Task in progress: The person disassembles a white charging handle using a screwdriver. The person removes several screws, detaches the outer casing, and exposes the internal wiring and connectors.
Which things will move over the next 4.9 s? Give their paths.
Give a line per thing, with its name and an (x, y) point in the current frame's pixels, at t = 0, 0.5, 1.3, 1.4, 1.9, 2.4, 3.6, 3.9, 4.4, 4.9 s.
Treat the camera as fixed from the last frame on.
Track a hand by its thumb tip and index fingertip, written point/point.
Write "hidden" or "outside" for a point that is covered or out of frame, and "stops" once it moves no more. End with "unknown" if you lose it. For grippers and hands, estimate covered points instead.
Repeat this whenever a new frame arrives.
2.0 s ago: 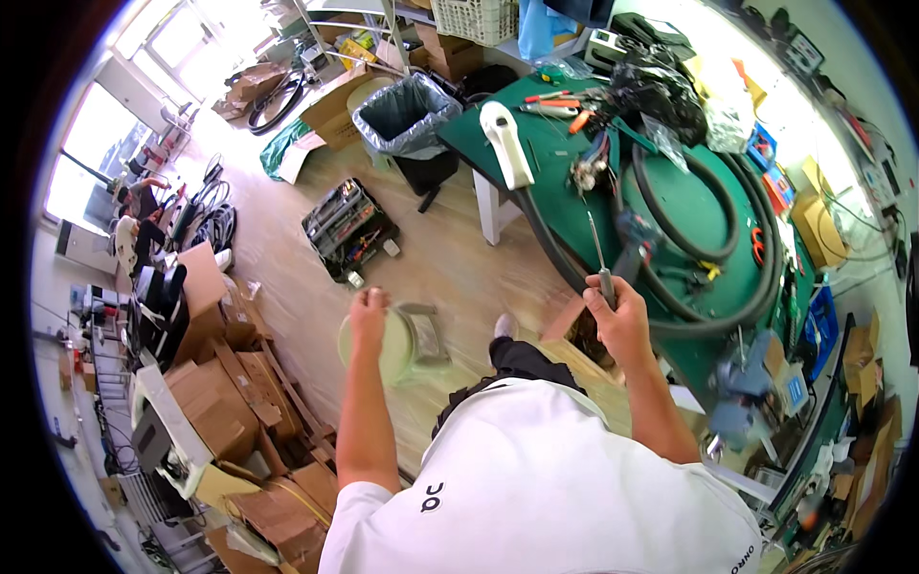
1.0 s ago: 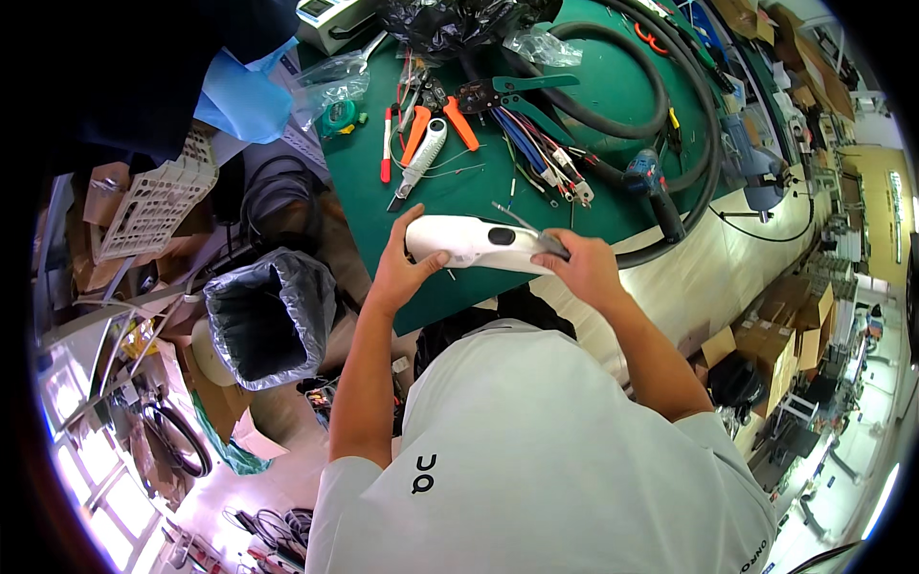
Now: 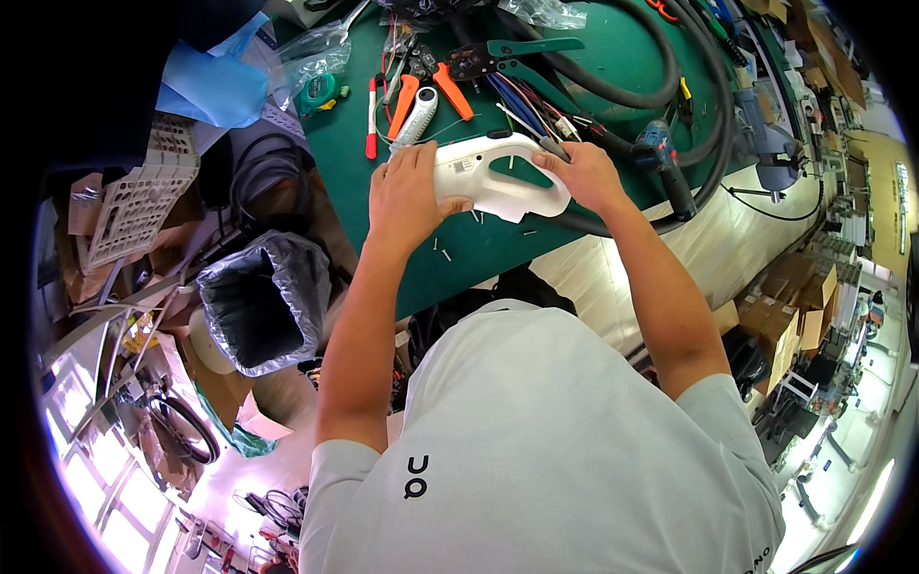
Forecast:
white charging handle with black cable: (491, 175) (492, 173) (480, 189) (478, 191) (476, 195) (468, 189) (442, 172) (455, 171) (463, 175) (469, 173)
gray-handled screwdriver: (543, 141) (555, 184) (553, 208) (541, 217) (511, 237) (470, 219) (438, 196) stops
left hand: (463, 206)/(433, 142) (466, 200)/(434, 145) (422, 183)/(399, 167) (415, 184)/(396, 174) (401, 192)/(411, 161) (399, 200)/(413, 165) (448, 204)/(416, 151) (443, 197)/(436, 157) (426, 170)/(434, 157) (426, 167)/(434, 155)
right hand: (530, 158)/(554, 170) (568, 196)/(563, 180) (570, 223)/(564, 201) (558, 231)/(550, 207) (526, 248)/(522, 227) (483, 231)/(482, 217) (450, 239)/(453, 206) (450, 252)/(451, 211) (451, 255)/(448, 211) (446, 256)/(444, 212)

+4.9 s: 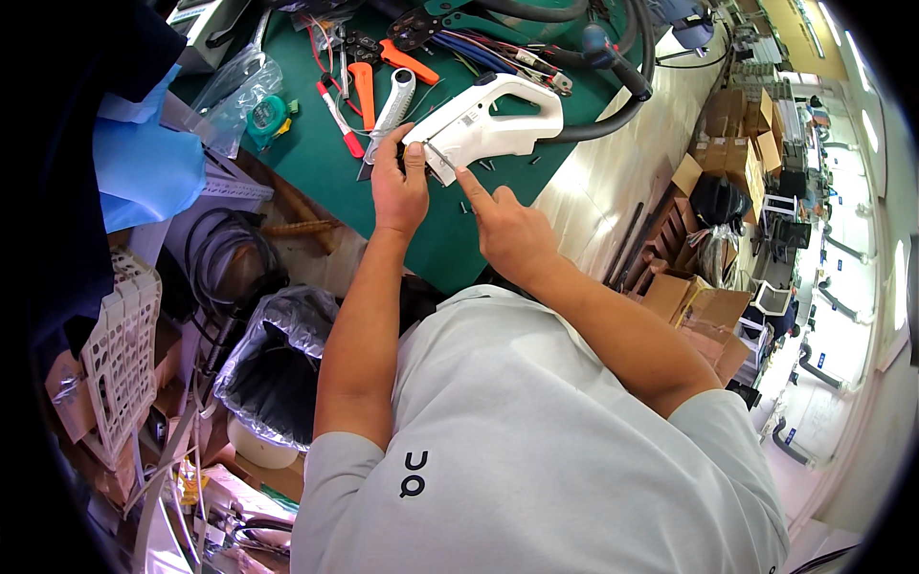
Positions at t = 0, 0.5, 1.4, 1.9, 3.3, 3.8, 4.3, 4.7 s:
white charging handle with black cable: (481, 123) (484, 127) (493, 143) (516, 158) (514, 160) (527, 178) stops
gray-handled screwdriver: (449, 165) (455, 169) (520, 97) (533, 128) (550, 136) (594, 131) (590, 161) (588, 158)
left hand: (417, 141)/(413, 130) (426, 149)/(416, 131) (501, 104)/(484, 96) (516, 146)/(498, 132) (520, 153)/(506, 134) (546, 189)/(514, 194) (523, 207)/(490, 193) (560, 206)/(500, 190)
right hand: (479, 213)/(460, 173) (496, 219)/(468, 176) (521, 129)/(527, 111) (537, 158)/(540, 128) (544, 164)/(551, 128) (598, 142)/(589, 141) (600, 168)/(586, 160) (610, 173)/(590, 153)

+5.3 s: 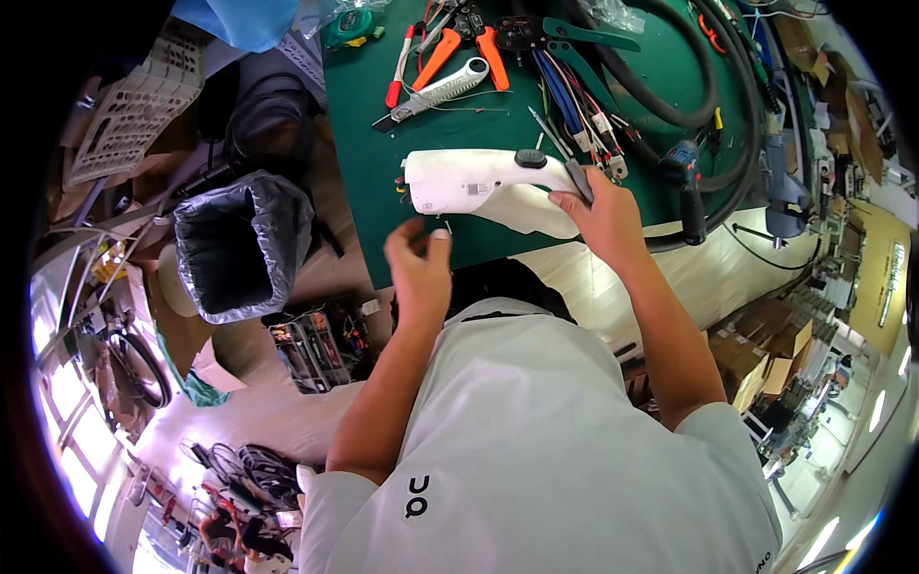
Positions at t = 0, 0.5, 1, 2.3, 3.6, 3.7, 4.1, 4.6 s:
white charging handle with black cable: (491, 188) (493, 159) (485, 172) (573, 91) (479, 190) (483, 198) (481, 192) (489, 194)
gray-handled screwdriver: (569, 162) (562, 125) (546, 130) (711, 185) (608, 165) (577, 177) (554, 167) (611, 188)
left hand: (441, 232)/(417, 221) (532, 190)/(519, 190) (510, 194)/(493, 189) (575, 66)/(547, 50) (441, 218)/(462, 166) (440, 217)/(450, 175) (485, 199)/(464, 206) (513, 160)/(516, 164)
right hand: (550, 199)/(572, 184) (549, 152)/(572, 154) (539, 178)/(560, 156) (721, 211)/(700, 192) (607, 203)/(596, 178) (581, 211)/(569, 198) (556, 212)/(559, 195) (623, 212)/(607, 198)

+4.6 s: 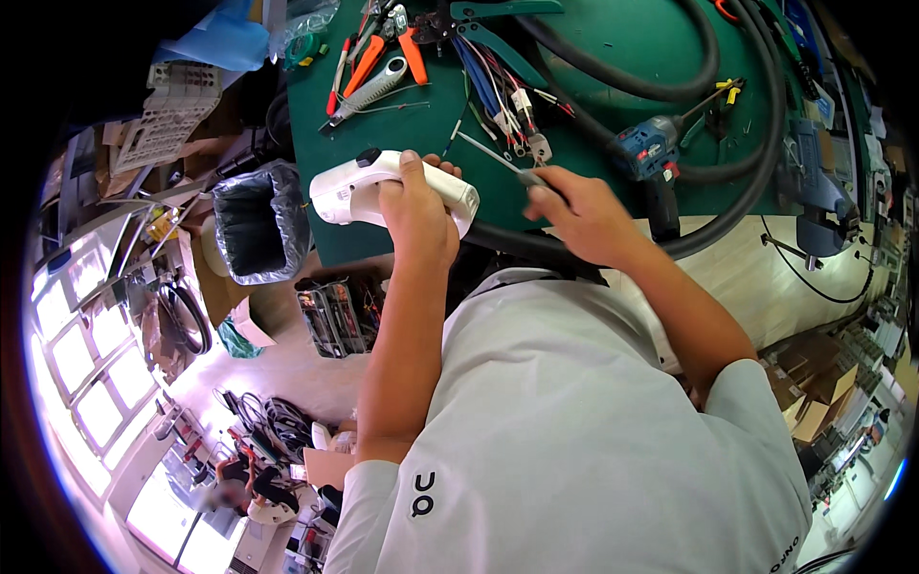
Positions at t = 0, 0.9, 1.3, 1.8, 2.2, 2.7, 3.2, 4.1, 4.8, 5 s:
gray-handled screwdriver: (520, 172) (530, 199) (504, 196) (506, 200) (523, 206) (507, 198) (521, 208) (503, 199) (513, 214) (518, 213)
left hand: (406, 152)/(420, 155) (402, 161)/(423, 169) (401, 167)/(427, 168) (407, 168)/(432, 167) (410, 169)/(435, 166) (404, 172)/(425, 165) (410, 169)/(433, 162) (401, 171)/(432, 163) (416, 172)/(431, 159) (420, 171)/(433, 161)
right hand: (529, 199)/(522, 185) (574, 210)/(542, 190) (569, 196)/(540, 190) (578, 205)/(527, 191) (591, 229)/(531, 207) (577, 222)/(522, 200) (590, 229)/(531, 212) (579, 208)/(517, 202) (546, 243)/(515, 211) (552, 236)/(521, 207)

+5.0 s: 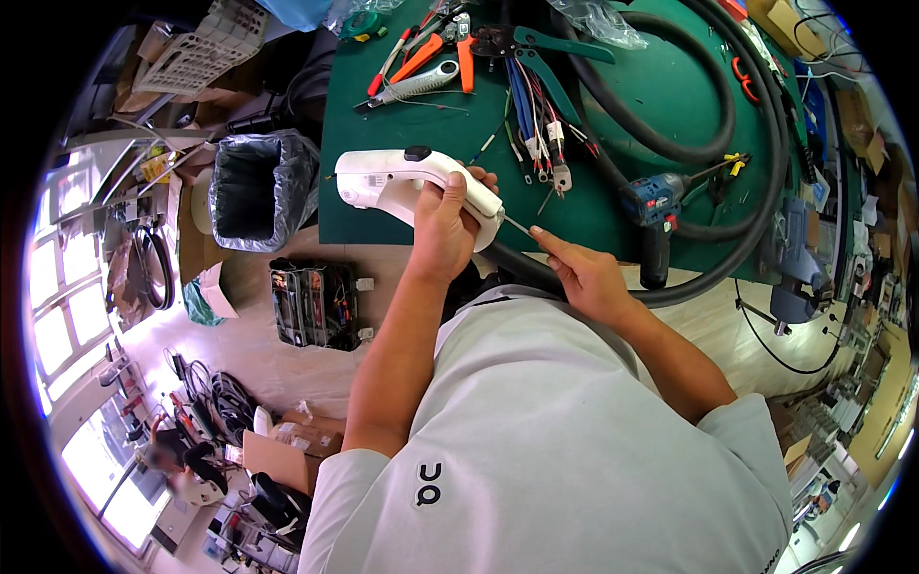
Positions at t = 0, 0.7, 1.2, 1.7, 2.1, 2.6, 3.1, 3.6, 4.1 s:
gray-handled screwdriver: (528, 232) (519, 214) (521, 207) (522, 206) (525, 210) stops
left hand: (451, 171)/(463, 166) (455, 165)/(470, 160) (458, 165)/(475, 157) (455, 169)/(468, 154) (457, 167)/(472, 156) (461, 166)/(480, 156) stops
right hand: (554, 261)/(534, 228) (541, 244)/(520, 207) (551, 240)/(523, 206) (554, 239)/(525, 205) (551, 241)/(526, 206) (554, 237)/(529, 203) (561, 237)/(537, 206) (543, 235)/(529, 198) (545, 236)/(528, 200)

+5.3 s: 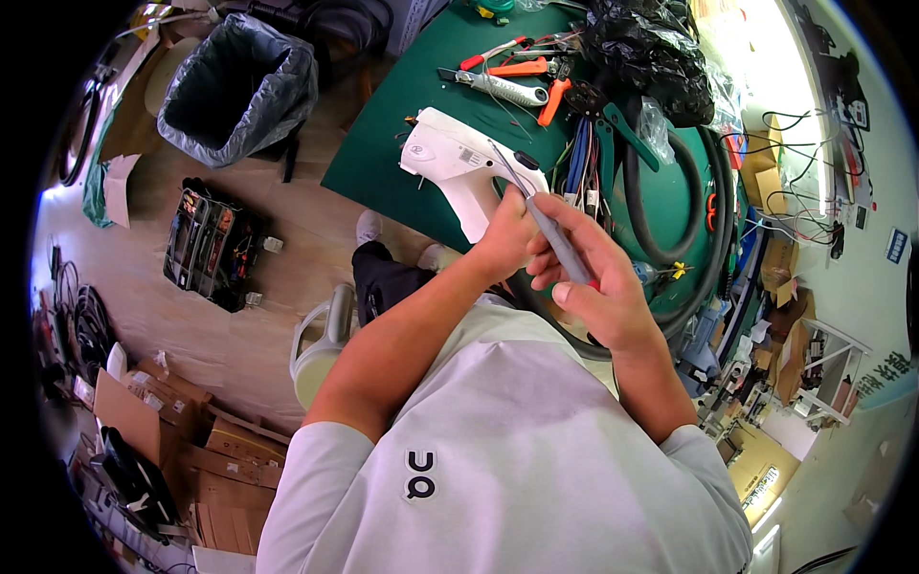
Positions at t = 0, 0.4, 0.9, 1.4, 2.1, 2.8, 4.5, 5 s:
white charging handle with black cable: (471, 168) (473, 166) (474, 168) (474, 168) (474, 168) (475, 167) (491, 161) (498, 147)
gray-handled screwdriver: (546, 224) (535, 225) (506, 219) (498, 205) (499, 204) (505, 207) (578, 195) (567, 182)
left hand: (549, 200)/(546, 198) (550, 191)/(546, 191) (547, 197)/(545, 201) (545, 212)/(543, 209) (541, 213)/(537, 203) (536, 216)/(539, 197) (559, 219)/(552, 189) (560, 206)/(565, 197)
right hand: (555, 281)/(538, 205) (551, 262)/(528, 209) (510, 259)/(504, 212) (491, 254)/(498, 212) (495, 257)/(496, 214) (501, 262)/(503, 217) (564, 218)/(577, 217) (539, 215)/(574, 178)

